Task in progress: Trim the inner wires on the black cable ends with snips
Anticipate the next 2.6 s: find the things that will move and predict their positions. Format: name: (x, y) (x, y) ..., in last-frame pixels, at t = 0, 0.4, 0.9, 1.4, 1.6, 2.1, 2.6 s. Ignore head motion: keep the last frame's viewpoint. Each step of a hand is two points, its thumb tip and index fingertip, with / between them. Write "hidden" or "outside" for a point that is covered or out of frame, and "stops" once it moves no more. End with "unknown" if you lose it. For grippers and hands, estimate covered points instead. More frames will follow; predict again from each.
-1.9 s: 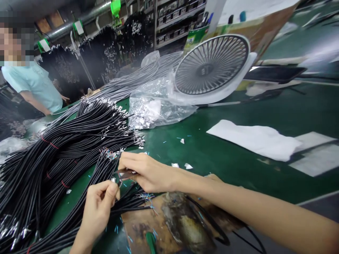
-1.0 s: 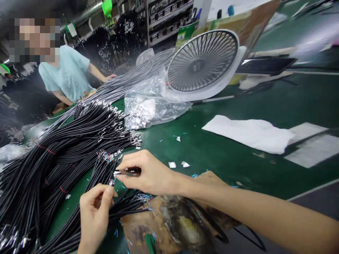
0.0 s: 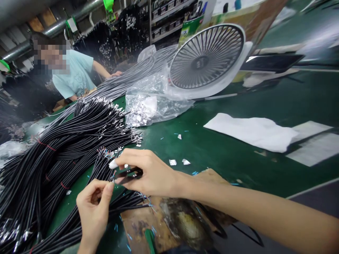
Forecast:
dark metal snips: (130, 174) (128, 167) (128, 163) (130, 172) (129, 168) stops
black cable with foil-wrapped end: (105, 188) (108, 188) (107, 188) (108, 187) (108, 186) (110, 184) (111, 181)
left hand: (111, 182)/(114, 192) (115, 186)/(118, 196) (114, 185)/(117, 185) (114, 186)/(121, 187) (114, 186)/(114, 175) (113, 185)/(112, 170) (113, 186)/(110, 167)
right hand: (122, 177)/(114, 171) (116, 175)/(123, 182) (121, 168)/(120, 167) (115, 177)/(118, 181) (115, 171)/(120, 180) (113, 171)/(118, 181) (116, 170)/(121, 181)

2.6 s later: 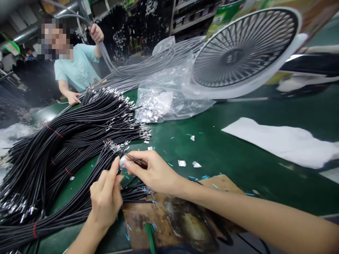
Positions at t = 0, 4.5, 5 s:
black cable with foil-wrapped end: (118, 171) (123, 195) (120, 187)
left hand: (118, 176)/(118, 158) (136, 211)/(129, 202) (128, 192)/(127, 188)

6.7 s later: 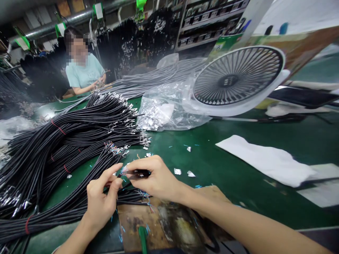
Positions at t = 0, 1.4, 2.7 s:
left hand: (116, 179)/(121, 166) (109, 177)/(115, 174) (110, 181)/(112, 182)
right hand: (132, 175)/(123, 178) (125, 172)/(125, 184) (124, 171)/(121, 181)

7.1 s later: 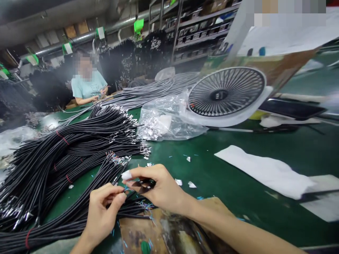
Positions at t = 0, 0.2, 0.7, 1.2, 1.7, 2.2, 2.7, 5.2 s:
dark metal snips: (142, 183) (143, 185) (142, 186) (143, 183) (143, 204) (142, 185) (144, 182) hidden
left hand: (124, 194)/(128, 197) (124, 193)/(127, 200) (123, 189)/(126, 202) (124, 191)/(127, 204) (121, 186)/(123, 197) (120, 191)/(122, 197) (120, 193)/(123, 196) unknown
right hand: (130, 184)/(122, 180) (131, 184)/(124, 182) (134, 186)/(122, 183) (128, 184)/(121, 178) (130, 192)/(126, 194) (129, 184)/(124, 176) (129, 183)/(125, 182) unknown

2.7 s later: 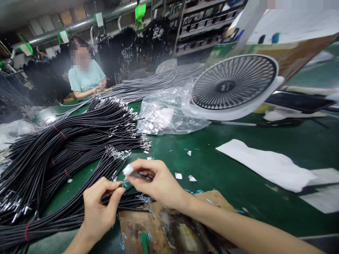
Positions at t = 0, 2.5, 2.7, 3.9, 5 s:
dark metal snips: (144, 176) hidden (149, 161) (148, 146) (154, 161)
black cable with foil-wrapped end: (118, 187) hidden (129, 194) hidden hidden

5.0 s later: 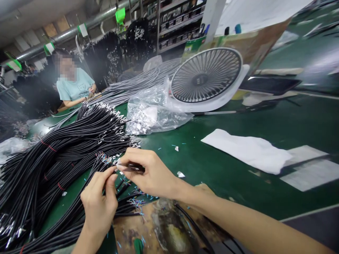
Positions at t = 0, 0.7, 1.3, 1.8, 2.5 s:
dark metal snips: (133, 167) (132, 168) (130, 181) (127, 166) (131, 170)
black cable with foil-wrapped end: (113, 172) (111, 175) (107, 174) (102, 174) (106, 174)
left hand: (113, 176)/(118, 169) (116, 180)/(115, 178) (111, 176)/(112, 176) (108, 177)/(104, 173) (107, 179)/(107, 176)
right hand: (123, 167)/(124, 174) (120, 168)/(117, 171) (122, 173)/(119, 183) (115, 168)/(110, 156) (116, 171)/(111, 175)

